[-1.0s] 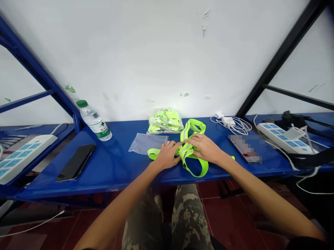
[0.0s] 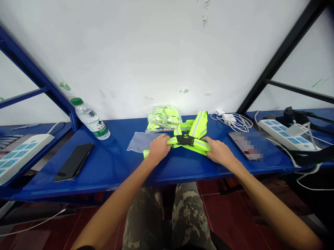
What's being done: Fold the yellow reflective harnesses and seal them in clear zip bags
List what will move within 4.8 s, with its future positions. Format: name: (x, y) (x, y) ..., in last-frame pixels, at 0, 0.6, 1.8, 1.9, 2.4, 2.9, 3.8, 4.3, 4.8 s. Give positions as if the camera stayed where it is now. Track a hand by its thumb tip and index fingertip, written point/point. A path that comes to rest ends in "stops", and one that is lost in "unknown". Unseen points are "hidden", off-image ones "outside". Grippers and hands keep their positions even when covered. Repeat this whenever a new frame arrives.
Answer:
left hand: (167, 143)/(168, 141) (169, 148)/(168, 143) (151, 150)/(157, 142) (151, 152)/(156, 144) (191, 153)/(193, 147) (185, 149)/(190, 144) (189, 153)/(189, 151) (183, 154)/(185, 148) (159, 169)/(164, 151)
right hand: (208, 150)/(203, 141) (224, 147)/(215, 143) (220, 150)/(211, 144) (222, 149)/(213, 143) (223, 159)/(224, 159) (224, 140)/(228, 134) (199, 146)/(193, 144) (190, 155)/(185, 148) (197, 154)/(187, 149)

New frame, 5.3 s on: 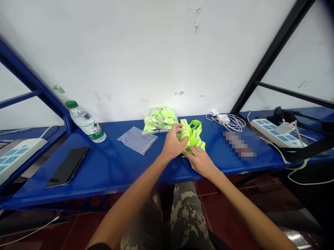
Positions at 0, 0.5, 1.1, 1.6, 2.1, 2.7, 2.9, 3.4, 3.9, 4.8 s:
yellow reflective harness: (190, 137) (187, 138) (184, 138) (186, 139) (184, 141) stops
left hand: (185, 138)/(184, 128) (195, 150)/(192, 144) (198, 159)/(196, 144) (192, 158)/(192, 148) (183, 161)/(181, 150) (185, 155)/(181, 156) (187, 151)/(181, 155) (179, 143)/(179, 149) (181, 145)/(179, 144) (181, 147)/(180, 144)
right hand: (188, 157)/(181, 152) (197, 160)/(193, 160) (196, 152)/(193, 149) (193, 159)/(189, 158) (190, 164)/(185, 153) (187, 157)/(187, 150) (186, 159)/(188, 153) (186, 150)/(188, 155) (183, 149)/(185, 149) (184, 161)/(181, 152)

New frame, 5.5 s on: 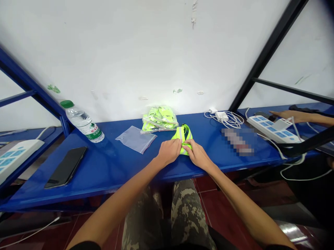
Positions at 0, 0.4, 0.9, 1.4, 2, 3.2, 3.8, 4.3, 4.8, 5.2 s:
yellow reflective harness: (183, 139) (183, 142) (182, 142) (181, 137) (182, 141) (182, 144) (181, 144) (179, 145) stops
left hand: (181, 142)/(179, 146) (181, 140)/(178, 144) (178, 140)/(177, 142) (185, 148)/(185, 141) (186, 147)/(185, 142) (178, 145)/(178, 143) (174, 136)/(174, 142) (173, 135)/(172, 134) (176, 137)/(174, 141) (176, 136)/(175, 141)
right hand: (184, 147)/(183, 145) (185, 143)/(184, 146) (181, 150)/(181, 149) (183, 142)/(183, 145) (185, 159)/(184, 147) (179, 159)/(180, 152) (178, 145)/(184, 147) (176, 154)/(178, 143) (177, 156)/(176, 145) (175, 150)/(179, 147)

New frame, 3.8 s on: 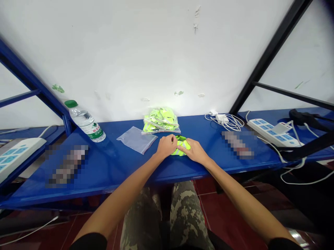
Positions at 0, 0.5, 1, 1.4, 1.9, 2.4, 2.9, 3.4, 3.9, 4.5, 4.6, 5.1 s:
yellow reflective harness: (181, 145) (179, 146) (176, 149) (177, 147) (178, 143) (176, 142) (178, 137) (177, 139) (169, 133) (172, 134) (171, 134) (169, 139)
left hand: (175, 137)/(174, 143) (173, 136)/(172, 136) (176, 138)/(174, 142) (176, 137)/(175, 142) (177, 133)/(175, 139) (176, 130)/(173, 130) (180, 137)/(177, 131) (180, 136)/(176, 130) (173, 130)/(167, 126) (168, 128)/(168, 126) (168, 128)/(168, 126) (154, 143)/(153, 137)
right hand: (178, 147)/(183, 149) (176, 155)/(178, 144) (177, 157)/(176, 146) (175, 151)/(179, 148) (173, 147)/(176, 139) (174, 146)/(178, 144) (177, 135)/(180, 137) (186, 128)/(185, 132) (179, 128)/(180, 127) (172, 129)/(179, 127) (171, 129)/(179, 127) (169, 132)/(175, 130)

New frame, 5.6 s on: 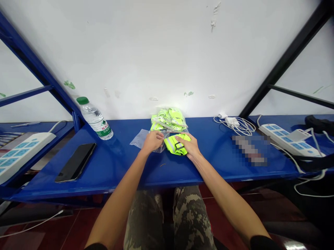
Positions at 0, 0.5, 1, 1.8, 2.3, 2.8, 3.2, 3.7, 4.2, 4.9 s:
yellow reflective harness: (176, 144) (178, 145) (182, 142) (181, 143) (181, 141) (182, 139) (183, 139) (178, 135) stops
clear zip bag: (145, 140) (149, 138) (153, 145) (152, 142) (158, 138) (160, 134) (164, 134) (160, 131) stops
left hand: (164, 141)/(164, 138) (172, 137)/(172, 135) (178, 140)/(178, 140) (176, 140)/(176, 143) (179, 144)/(178, 146) (182, 144)/(180, 146) (184, 151)/(185, 140) (173, 142)/(176, 132) (174, 144)/(172, 134) (173, 145)/(171, 145)
right hand: (176, 137)/(180, 134) (174, 138)/(179, 134) (180, 134)/(186, 132) (178, 136)/(183, 134) (184, 133)/(189, 132) (185, 132)/(189, 132) (186, 131)/(191, 132) (176, 138)/(183, 130) unknown

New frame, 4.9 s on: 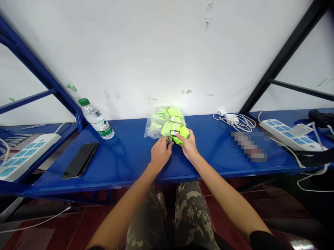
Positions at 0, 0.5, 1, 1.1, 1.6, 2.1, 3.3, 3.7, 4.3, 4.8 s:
yellow reflective harness: (174, 132) (172, 135) (170, 136) (170, 135) (168, 139) (166, 139) (161, 136) stops
clear zip bag: (160, 129) (158, 134) (156, 135) (156, 135) (156, 137) (155, 135) (159, 135) stops
left hand: (172, 143)/(169, 143) (172, 145)/(170, 146) (178, 145)/(168, 148) (177, 144)/(167, 145) (179, 148)/(174, 130) (178, 148)/(173, 131) (168, 137)/(163, 129) (168, 135)/(160, 129) (160, 139)/(161, 130) (166, 145)/(164, 131)
right hand: (177, 133)/(184, 129) (174, 137)/(179, 132) (180, 134)/(177, 132) (178, 135)/(175, 132) (173, 138)/(171, 138) (171, 138)/(167, 136) (170, 140)/(171, 139) (170, 141)/(175, 137) (168, 140)/(169, 143) (173, 140)/(170, 140)

